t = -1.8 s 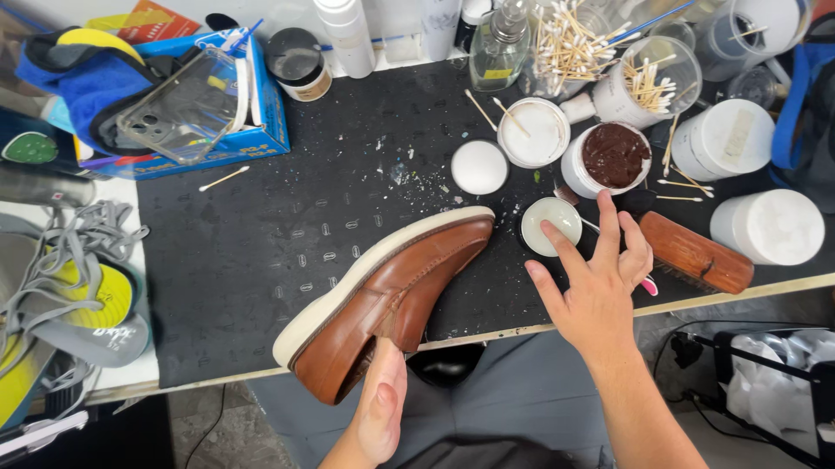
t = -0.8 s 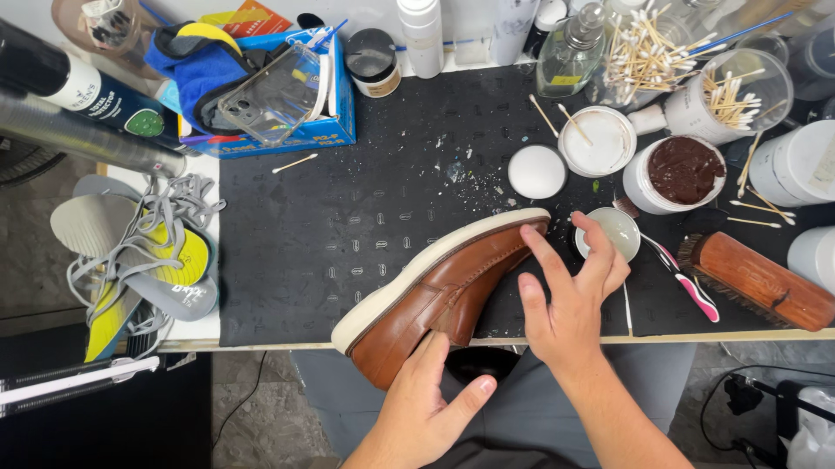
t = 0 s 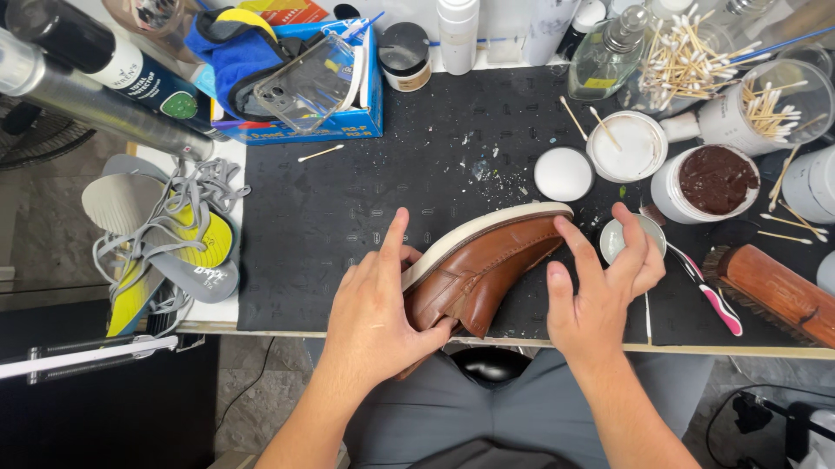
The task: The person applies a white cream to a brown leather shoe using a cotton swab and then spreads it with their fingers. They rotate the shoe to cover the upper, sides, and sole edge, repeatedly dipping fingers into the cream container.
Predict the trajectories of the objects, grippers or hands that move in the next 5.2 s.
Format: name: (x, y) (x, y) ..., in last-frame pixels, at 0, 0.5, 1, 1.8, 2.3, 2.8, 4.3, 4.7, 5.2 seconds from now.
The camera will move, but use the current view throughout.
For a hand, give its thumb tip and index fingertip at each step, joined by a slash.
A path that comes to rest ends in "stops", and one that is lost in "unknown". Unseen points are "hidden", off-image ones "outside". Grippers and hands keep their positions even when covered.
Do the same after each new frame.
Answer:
brown leather loafer: (465, 276) (477, 276) (478, 267) (468, 271) (466, 267) (469, 266) (473, 255) (460, 255) (465, 258)
left hand: (445, 323)/(396, 210) (450, 322)/(406, 215) (457, 318)/(401, 218) (457, 323)/(406, 227) (452, 319)/(395, 227) (452, 316)/(397, 222) (455, 309)/(403, 221) (441, 304)/(387, 215) (448, 312)/(395, 225)
right hand: (548, 262)/(558, 224) (631, 277)/(651, 241) (632, 285)/(643, 253) (487, 286)/(488, 244) (525, 266)/(526, 225) (492, 298)/(488, 261) (541, 251)/(568, 207) (540, 233)/(553, 188) (518, 242)/(520, 209)

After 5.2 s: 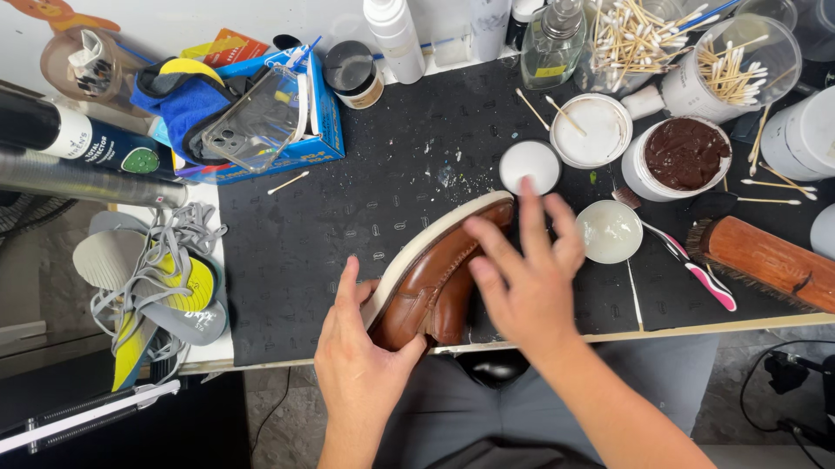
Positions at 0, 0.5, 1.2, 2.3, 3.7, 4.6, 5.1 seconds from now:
brown leather loafer: (425, 280) (410, 246) (403, 282) (407, 268) (420, 270) (402, 266) (408, 262)
left hand: (418, 335)/(347, 259) (414, 303)/(327, 247) (401, 381)/(304, 321) (408, 361)/(321, 312) (426, 359)/(349, 309) (410, 350)/(329, 308) (417, 343)/(337, 308)
right hand: (475, 258)/(472, 224) (599, 263)/(603, 236) (467, 340)/(451, 303) (408, 335)/(391, 292) (602, 309)/(605, 278) (419, 329)/(392, 284) (429, 348)/(404, 301)

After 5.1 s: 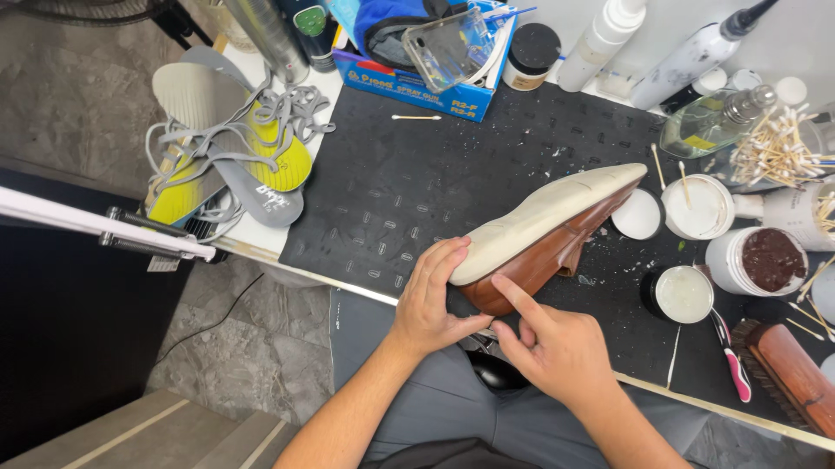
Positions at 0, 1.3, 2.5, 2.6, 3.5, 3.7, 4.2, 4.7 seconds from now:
brown leather loafer: (543, 238) (552, 238) (566, 226) (567, 225) (563, 223) stops
left hand: (495, 316)/(465, 248) (505, 318)/(471, 250) (522, 307)/(492, 234) (523, 309)/(491, 236) (519, 303)/(481, 228) stops
right hand: (511, 324)/(513, 272) (558, 280)/(563, 237) (511, 300)/(522, 270) (520, 292)/(534, 263) (559, 262)/(569, 228) (556, 298)/(559, 253) (696, 346)/(703, 309) (631, 330)/(638, 286)

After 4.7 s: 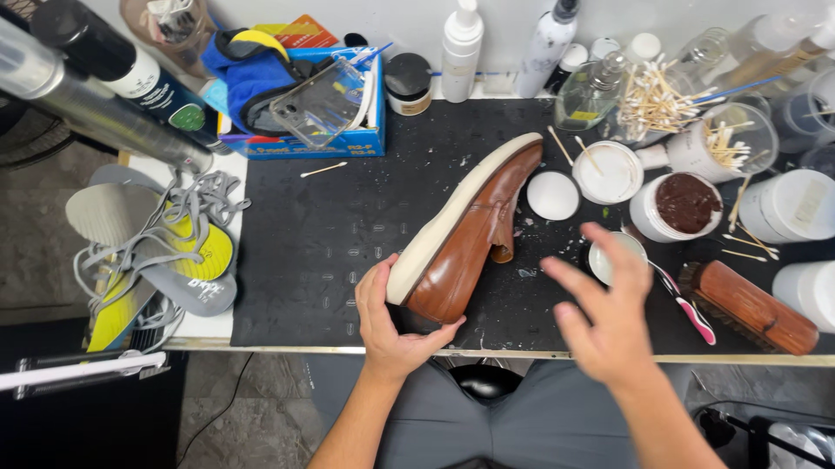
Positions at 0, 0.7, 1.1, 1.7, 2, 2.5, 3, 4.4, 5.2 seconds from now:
brown leather loafer: (465, 231) (463, 225) (462, 226) (458, 217) (459, 212) (469, 219) stops
left hand: (458, 314)/(383, 263) (460, 311)/(375, 254) (458, 310)/(374, 255) (451, 300)/(362, 245) (453, 299)/(356, 244) (460, 301)/(375, 246) stops
right hand: (560, 310)/(551, 267) (483, 301)/(475, 257) (470, 326)/(460, 274) (464, 343)/(450, 290) (621, 296)/(605, 260) (598, 294)/(584, 257) (459, 323)/(440, 289) (469, 294)/(462, 253) (473, 310)/(461, 262)

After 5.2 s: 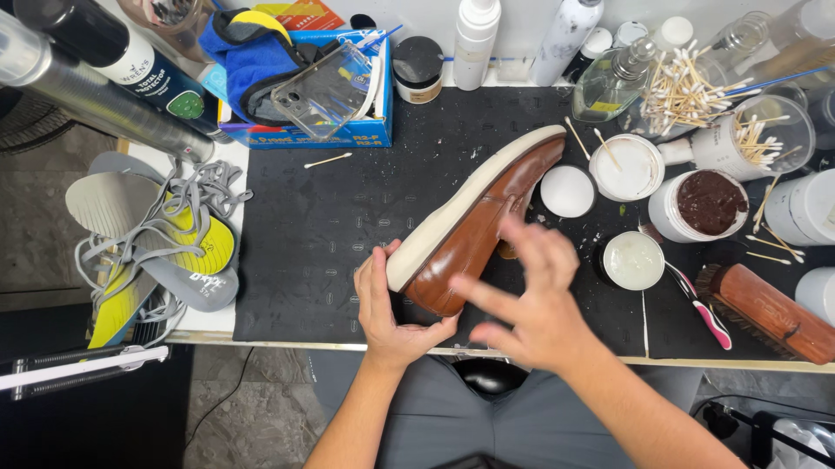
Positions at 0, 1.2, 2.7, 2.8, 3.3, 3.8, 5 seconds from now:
brown leather loafer: (474, 221) (483, 215) (472, 218) (471, 218) (474, 219) (476, 223) (454, 235)
left hand: (456, 305)/(378, 246) (460, 308)/(385, 248) (460, 306)/(380, 247) (460, 306)/(382, 249) (461, 305)/(385, 247) (461, 305)/(391, 251) (399, 298)/(326, 271)
right hand: (479, 316)/(467, 265) (458, 339)/(443, 303) (509, 263)/(496, 214) (526, 246)/(509, 197) (496, 288)/(482, 230) (493, 258)/(488, 211) (567, 302)/(561, 267)

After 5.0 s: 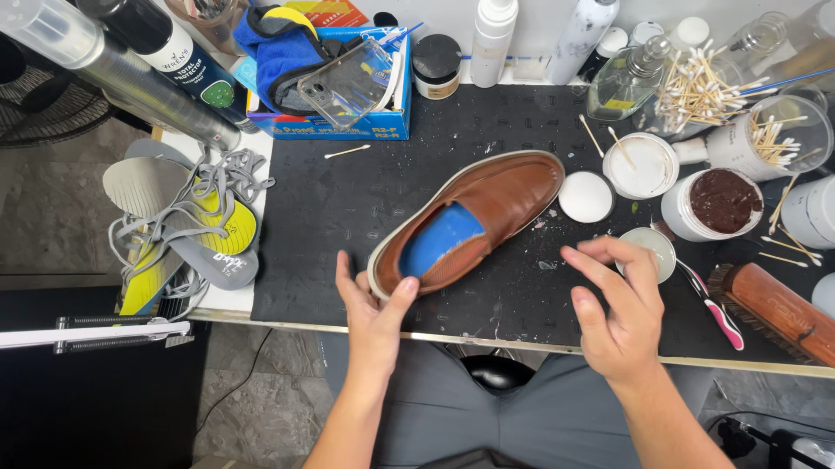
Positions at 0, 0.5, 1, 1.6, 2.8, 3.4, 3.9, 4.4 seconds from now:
brown leather loafer: (467, 224) (471, 235) (471, 228) (433, 227) (442, 216) (454, 210) stops
left hand: (410, 282)/(341, 255) (376, 300)/(368, 292) (420, 267)/(447, 261) (390, 236)/(412, 234) (437, 214)/(438, 179) (453, 233)/(440, 164) (459, 255)/(440, 165) (463, 257)/(449, 169)
right hand: (575, 289)/(571, 254) (654, 294)/(663, 267) (637, 281)/(645, 249) (556, 285)/(549, 249) (511, 300)/(543, 243) (483, 305)/(531, 241) (504, 285)/(549, 220) (533, 282)/(527, 196)

